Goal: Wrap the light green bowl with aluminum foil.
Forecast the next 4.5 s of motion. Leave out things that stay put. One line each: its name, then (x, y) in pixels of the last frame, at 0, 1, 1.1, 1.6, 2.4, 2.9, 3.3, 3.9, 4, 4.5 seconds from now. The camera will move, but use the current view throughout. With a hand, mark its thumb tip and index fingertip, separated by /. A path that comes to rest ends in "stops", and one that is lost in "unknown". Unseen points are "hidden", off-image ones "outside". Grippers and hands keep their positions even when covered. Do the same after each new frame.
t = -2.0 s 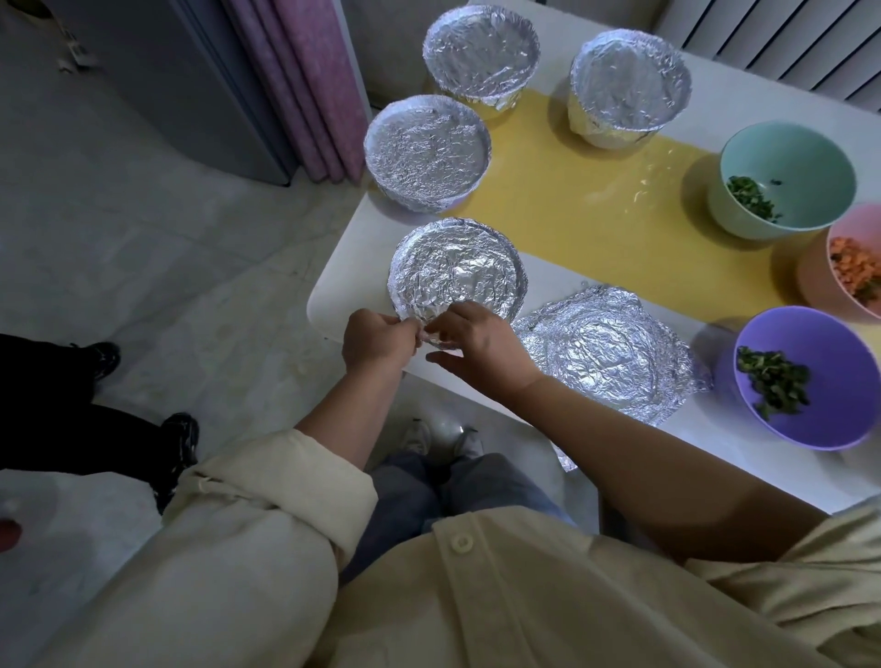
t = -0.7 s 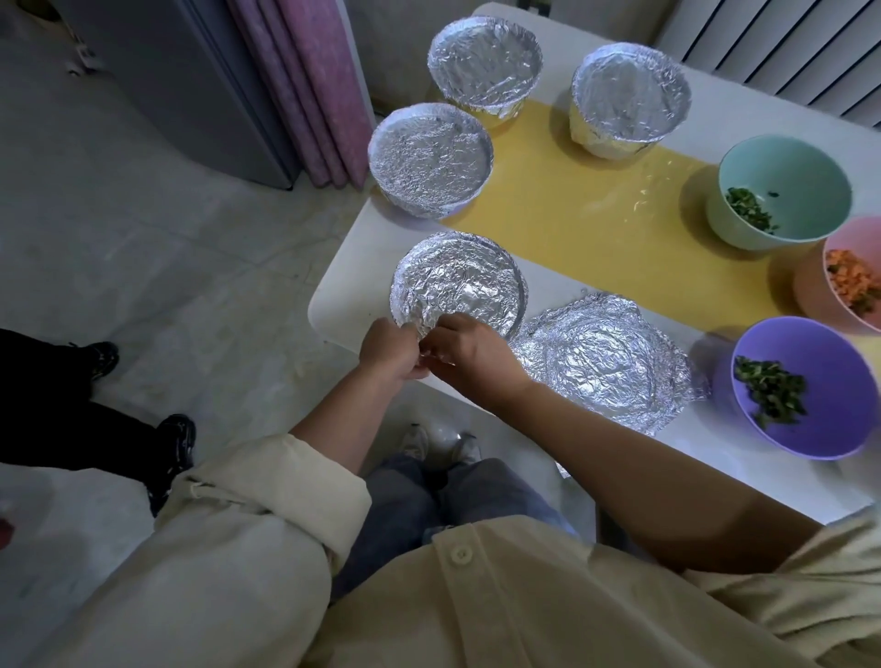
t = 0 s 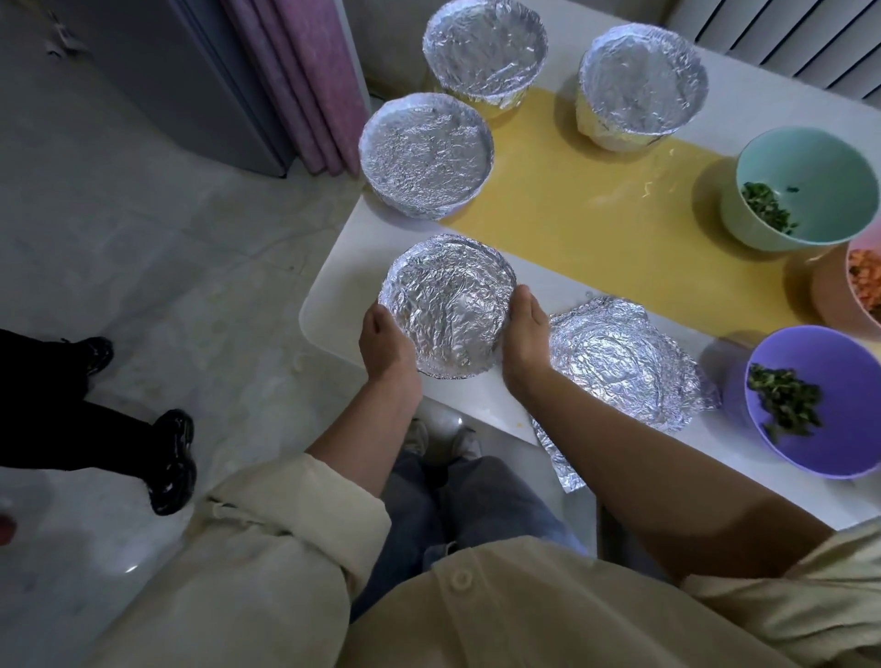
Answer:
foil-covered bowl: (449, 306) (451, 311) (452, 311) (453, 313) (437, 300) (437, 302) (439, 309) (475, 284) (518, 270) (596, 194)
left hand: (381, 307)/(397, 299) (383, 291)/(392, 283) (385, 279)/(388, 273) (401, 266)/(414, 273) (364, 279)/(388, 287) (379, 276)/(390, 291) (371, 287)/(385, 300) (407, 273)/(414, 291) (448, 262)/(449, 271) (554, 168)/(553, 194)
right hand: (522, 291)/(502, 301) (504, 271)/(492, 266) (504, 256)/(498, 247) (469, 244)/(457, 251) (508, 267)/(499, 304) (489, 284)/(486, 322) (513, 313)/(504, 337) (547, 294)/(528, 321) (591, 275)/(568, 308) (658, 217)/(628, 252)

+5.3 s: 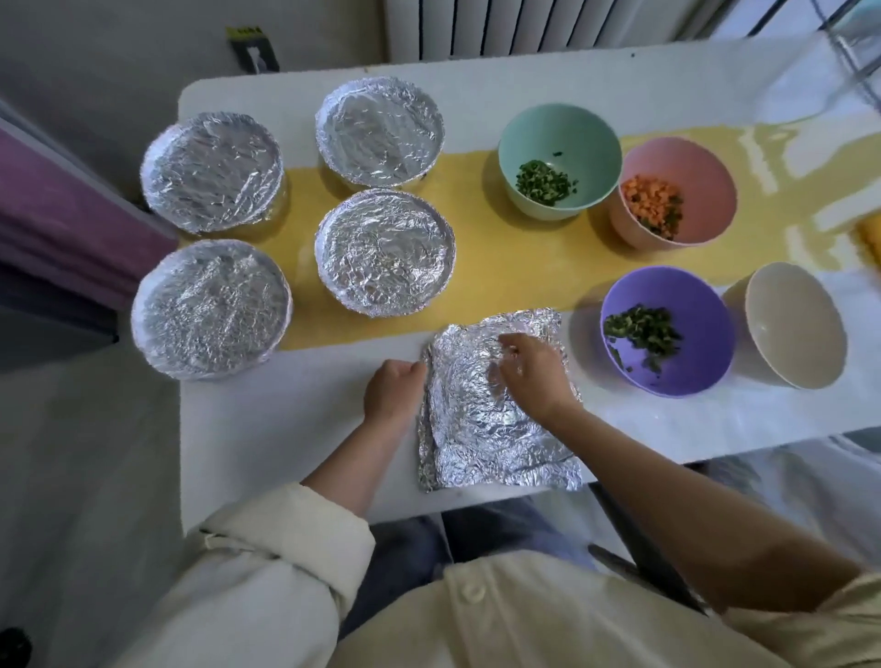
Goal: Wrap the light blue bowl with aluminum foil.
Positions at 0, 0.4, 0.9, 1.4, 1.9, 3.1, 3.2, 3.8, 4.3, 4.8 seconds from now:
mint green bowl of chopped greens: (559, 161) (559, 161) (559, 161) (559, 161) (560, 162) (328, 426) (315, 432) (334, 401) (342, 408) (354, 407)
stack of aluminum foil sheets: (496, 405) (489, 392) (478, 375) (487, 389) (487, 389) (491, 361) (487, 365) (498, 369) (506, 360) (508, 364)
left hand: (424, 362)/(423, 385) (434, 364)/(422, 362) (446, 411)/(453, 380) (462, 337)/(466, 333) (501, 246)/(499, 256) (274, 490)/(302, 470) (266, 504)/(295, 477) (307, 459)/(306, 445) (316, 474)/(323, 465) (342, 472)/(357, 475)
right hand: (505, 359)/(502, 339) (495, 371)/(494, 338) (497, 400)/(495, 377) (571, 239)/(562, 248) (580, 215)/(567, 208) (440, 439)/(448, 398) (442, 454)/(450, 406) (459, 456)/(480, 400) (482, 435)/(486, 408) (487, 447)/(494, 444)

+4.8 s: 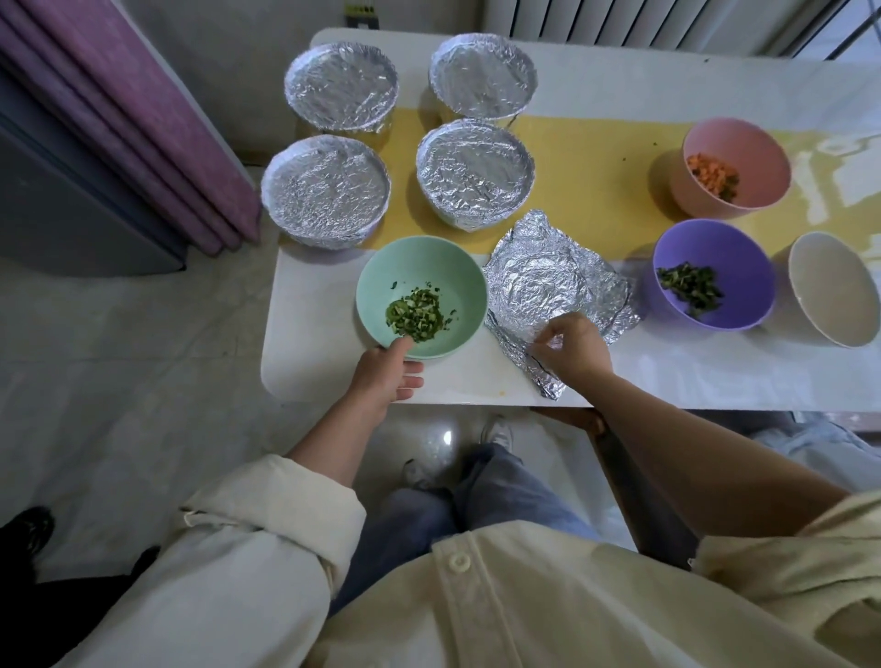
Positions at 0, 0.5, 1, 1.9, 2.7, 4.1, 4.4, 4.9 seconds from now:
mint green bowl of chopped greens: (421, 296) (430, 301) (420, 308) (420, 308) (434, 310) (437, 307) (449, 296) (439, 304)
aluminum foil sheet: (557, 287) (568, 265) (433, 279) (424, 296) (435, 303) (437, 304) (449, 293) (439, 301)
left hand: (406, 342)/(414, 354) (411, 344)/(408, 355) (412, 303)/(404, 305) (424, 288)/(405, 258) (391, 274)/(388, 250) (388, 283)/(383, 264) (411, 279)/(383, 256) (406, 281)/(389, 254)
right hand: (532, 350)/(539, 347) (564, 301)/(572, 304) (426, 356)/(422, 329) (443, 268)/(436, 237) (478, 260)/(464, 254) (471, 247)/(466, 265) (504, 285)/(495, 290) (462, 269)/(470, 243)

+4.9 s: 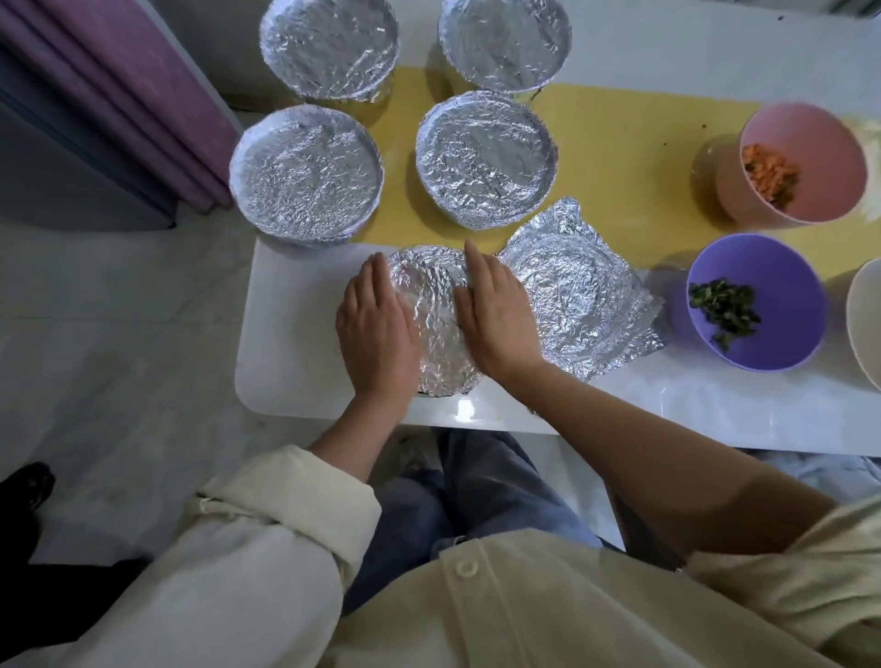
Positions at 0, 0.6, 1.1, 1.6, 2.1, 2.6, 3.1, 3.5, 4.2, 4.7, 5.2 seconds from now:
left hand: (395, 296)/(378, 260) (361, 285)/(376, 264) (376, 294)/(360, 289) (356, 291)/(370, 304) (357, 294)/(369, 289) (357, 291)/(368, 296) (356, 294)/(355, 314) (338, 308)/(342, 322) (379, 353)/(392, 378) (368, 359)/(379, 365) (402, 320)/(345, 302)
right hand: (460, 285)/(473, 251) (480, 261)/(467, 271) (454, 278)/(453, 244) (468, 255)/(454, 252) (440, 253)/(436, 240) (432, 255)/(433, 247) (443, 256)/(430, 246) (406, 306)/(404, 294) (420, 397)/(417, 379) (410, 394)/(422, 386) (490, 281)/(494, 250)

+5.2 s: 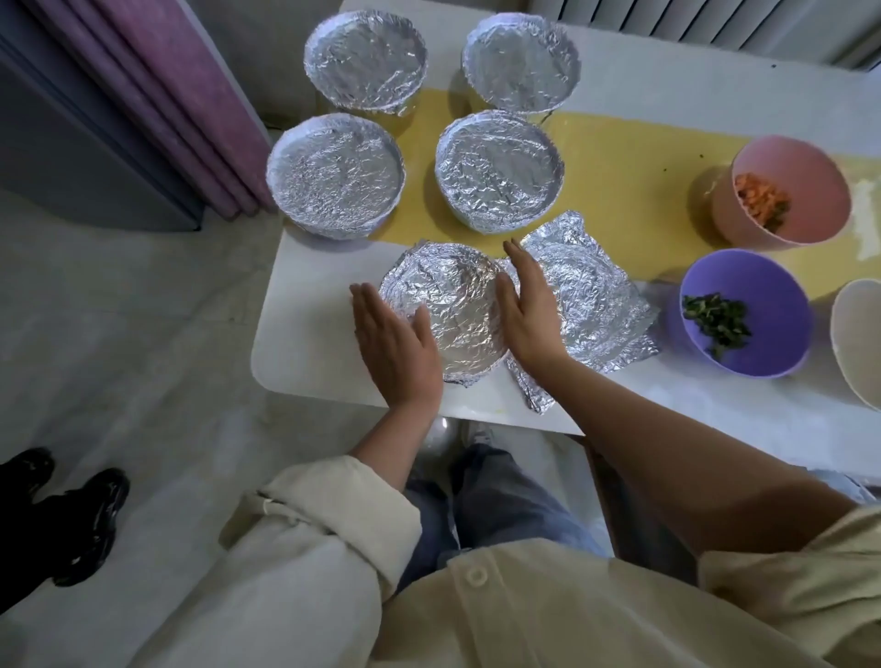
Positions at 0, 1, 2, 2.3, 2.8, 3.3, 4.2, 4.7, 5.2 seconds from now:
left hand: (416, 306)/(364, 287) (364, 305)/(362, 288) (383, 304)/(369, 285) (375, 309)/(385, 292) (359, 317)/(367, 320) (403, 337)/(404, 358) (405, 336)/(402, 373) (409, 342)/(412, 363) (402, 341)/(403, 356)
right hand: (499, 274)/(504, 247) (505, 257)/(501, 231) (492, 265)/(494, 239) (499, 268)/(493, 251) (446, 340)/(443, 326) (440, 366)/(448, 378) (433, 390)/(442, 362) (438, 367)/(442, 377) (422, 372)/(423, 372)

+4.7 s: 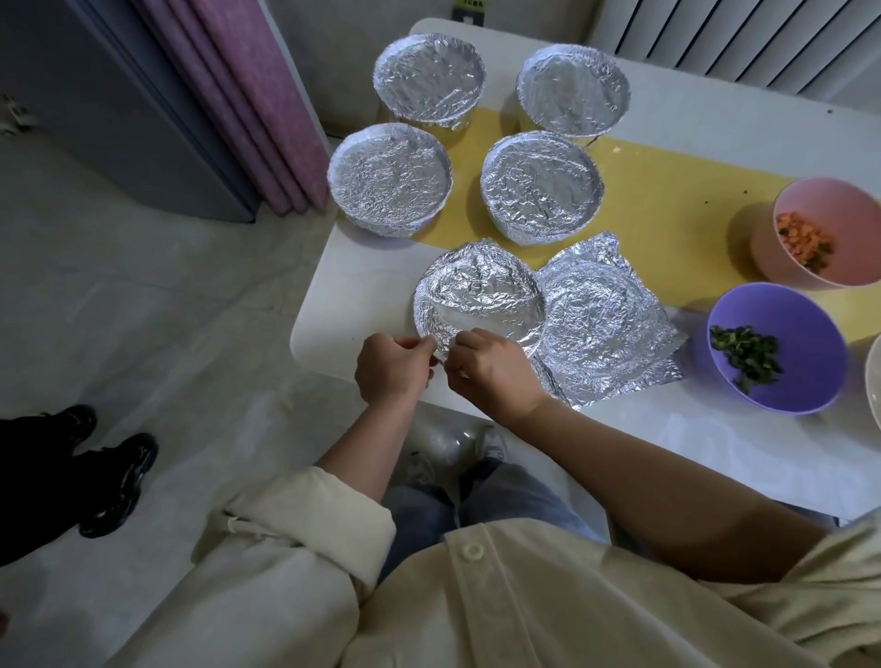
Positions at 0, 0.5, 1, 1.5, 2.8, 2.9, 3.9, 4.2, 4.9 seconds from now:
left hand: (435, 337)/(435, 357) (428, 335)/(427, 349) (433, 321)/(430, 357) (424, 337)/(425, 362) (417, 341)/(418, 359) (424, 341)/(424, 364) (432, 336)/(437, 371) (426, 326)/(427, 358) (427, 328)/(428, 343)
right hand: (459, 363)/(461, 372) (443, 366)/(444, 365) (453, 357)/(457, 369) (452, 382)/(446, 365) (454, 370)/(458, 367) (455, 369)/(458, 367) (445, 362)/(453, 356) (462, 351)/(465, 361) (458, 357)/(459, 360)

